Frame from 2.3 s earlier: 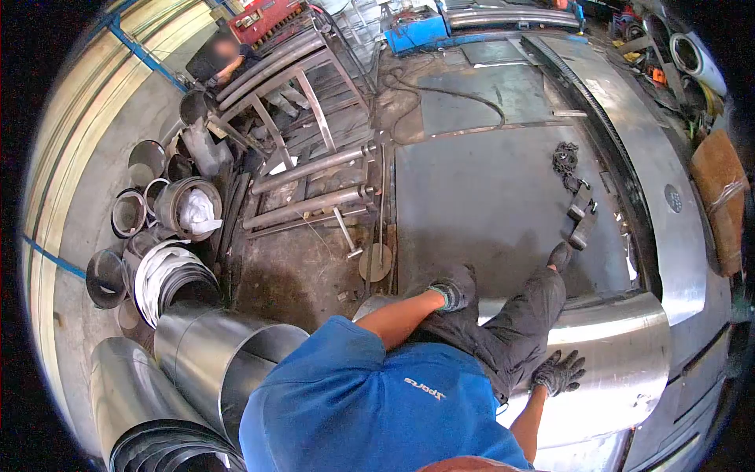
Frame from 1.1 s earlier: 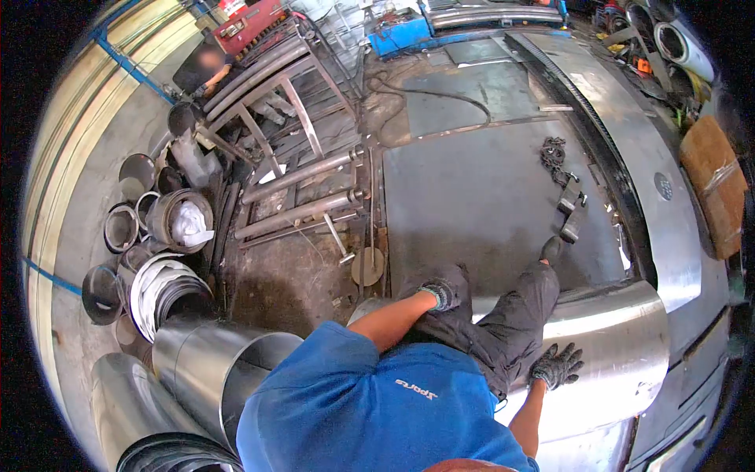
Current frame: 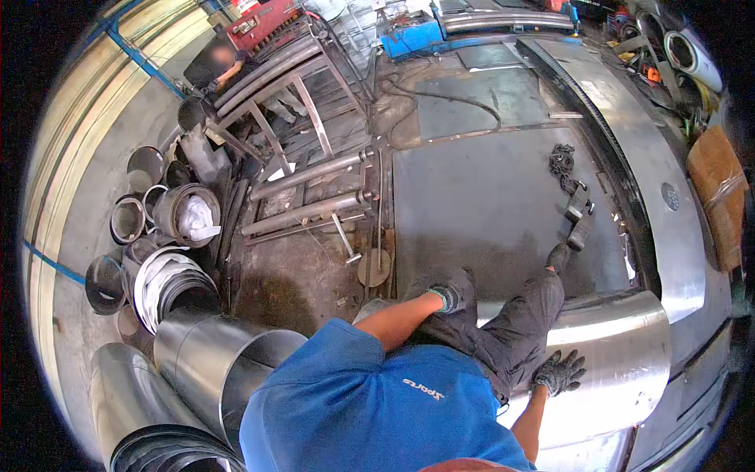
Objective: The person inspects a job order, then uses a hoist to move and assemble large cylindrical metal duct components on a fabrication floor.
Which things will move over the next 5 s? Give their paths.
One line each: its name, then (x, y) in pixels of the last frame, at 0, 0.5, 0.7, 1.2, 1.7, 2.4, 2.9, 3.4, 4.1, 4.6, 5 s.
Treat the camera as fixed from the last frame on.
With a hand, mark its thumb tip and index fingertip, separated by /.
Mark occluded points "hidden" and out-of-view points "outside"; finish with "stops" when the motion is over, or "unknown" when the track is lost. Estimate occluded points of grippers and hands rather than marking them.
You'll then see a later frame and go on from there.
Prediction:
left hand: (465, 298)/(463, 294) (464, 295)/(464, 290) (466, 301)/(464, 293) (464, 301)/(463, 293) (440, 277)/(435, 271) (420, 293)/(414, 285) (418, 286)/(415, 286) (357, 287)/(353, 276) (369, 315)/(366, 308) (393, 325)/(393, 319) (399, 328)/(397, 325)

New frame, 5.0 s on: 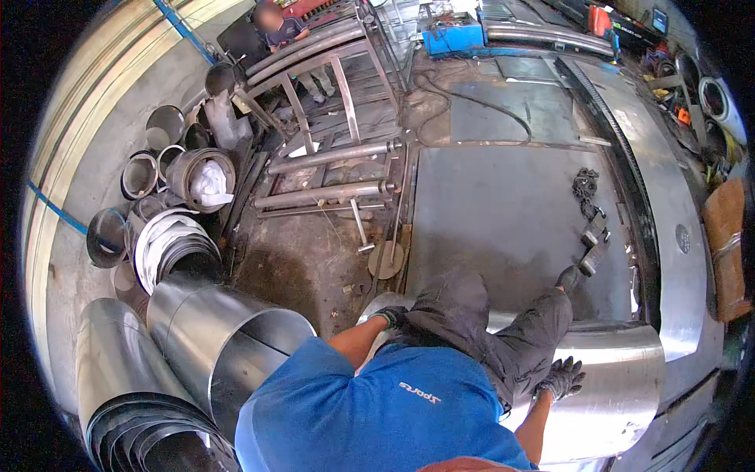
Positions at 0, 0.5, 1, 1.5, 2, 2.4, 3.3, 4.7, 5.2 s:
left hand: (411, 325)/(408, 321) (410, 316)/(409, 310) (420, 309)/(412, 305) (412, 322)/(410, 314) (412, 321)/(414, 311) (414, 305)/(419, 298) (438, 264)/(437, 267) (437, 272)/(430, 269) (434, 266)/(437, 265)
right hand: (560, 363)/(570, 360) (559, 364)/(571, 359) (561, 363)/(571, 361) (559, 360)/(569, 356) (564, 364)/(571, 357) (568, 380)/(584, 385) stops

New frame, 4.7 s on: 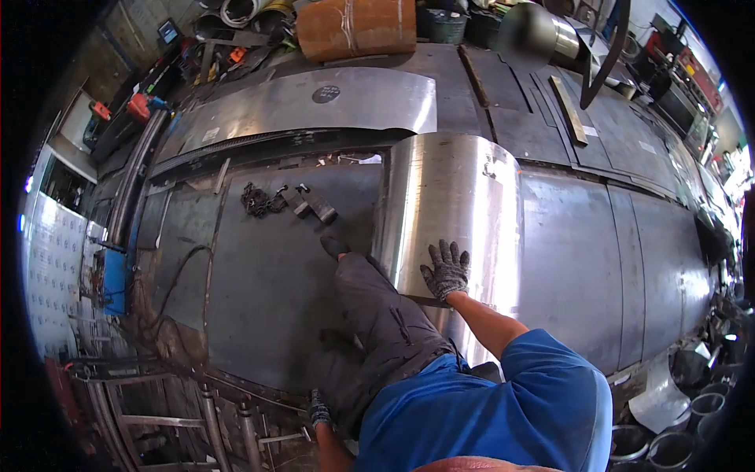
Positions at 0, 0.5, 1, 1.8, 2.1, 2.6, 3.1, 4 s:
steel J-shaped lifting hook: (604, 65) (604, 65) (604, 65) (604, 65) (604, 65) (604, 65) (604, 65) (349, 32)
right hand: (426, 268)/(434, 247) (427, 267)/(435, 246) (425, 274)/(433, 246) (421, 268)/(421, 244) (402, 254)/(410, 232) (383, 155)/(401, 136) (362, 26)/(382, 11) (372, 78)/(376, 75)

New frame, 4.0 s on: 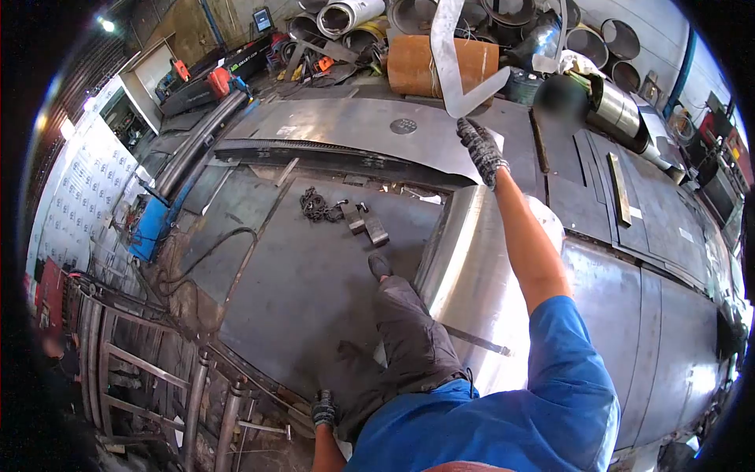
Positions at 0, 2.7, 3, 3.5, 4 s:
steel J-shaped lifting hook: (562, 29) (455, 102) (474, 109) (428, 108) (342, 106)
steel J-shaped lifting hook: (452, 80) (158, 278) (138, 267) (139, 280) (135, 310)
steel hoist spreader plate: hidden (82, 76) (88, 73) (98, 68) (108, 63)
left hand: (331, 403)/(326, 392) (106, 250)/(98, 250) (103, 237)/(82, 240) (93, 239)/(65, 248) (83, 283)/(72, 295)
right hand: (463, 125)/(464, 123) (471, 6)/(450, 5) (493, 14)/(475, 14) (461, 33)/(446, 34) (346, 7)/(330, 8)

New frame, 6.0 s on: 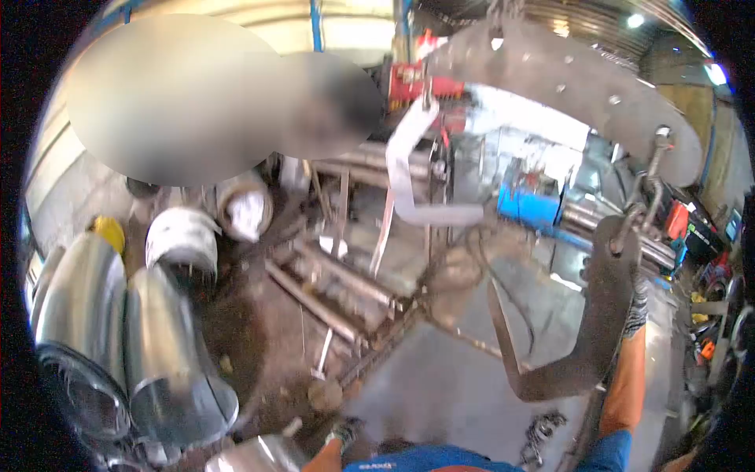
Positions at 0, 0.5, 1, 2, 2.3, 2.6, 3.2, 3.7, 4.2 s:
steel J-shaped lifting hook: (596, 348) (609, 353) (597, 368) (434, 285) (374, 259) (320, 268) (228, 304) (195, 296) (188, 292)
steel J-shaped lifting hook: (402, 189) (402, 189) (402, 189) (632, 277) (624, 315) (603, 322) (490, 274) (405, 250) (377, 234)
steel hoist spreader plate: (566, 85) (600, 91) (683, 145) (446, 55) (439, 64) hidden hidden hidden hidden
left hand: (359, 421)/(361, 415) (350, 406)/(348, 399) (395, 406)/(395, 396) (414, 288)/(438, 283) (378, 262)/(391, 263) (335, 270)/(346, 273) (230, 295)/(243, 293) (191, 288)/(202, 279) (192, 278)/(198, 270)
right hand: (651, 264)/(648, 247) (639, 278)/(626, 266) (655, 269)/(647, 260) (631, 325)/(651, 319) (608, 365)/(637, 364) (585, 365)/(594, 367) (504, 325)/(517, 320) (414, 278)/(423, 278) (378, 256)/(387, 257)

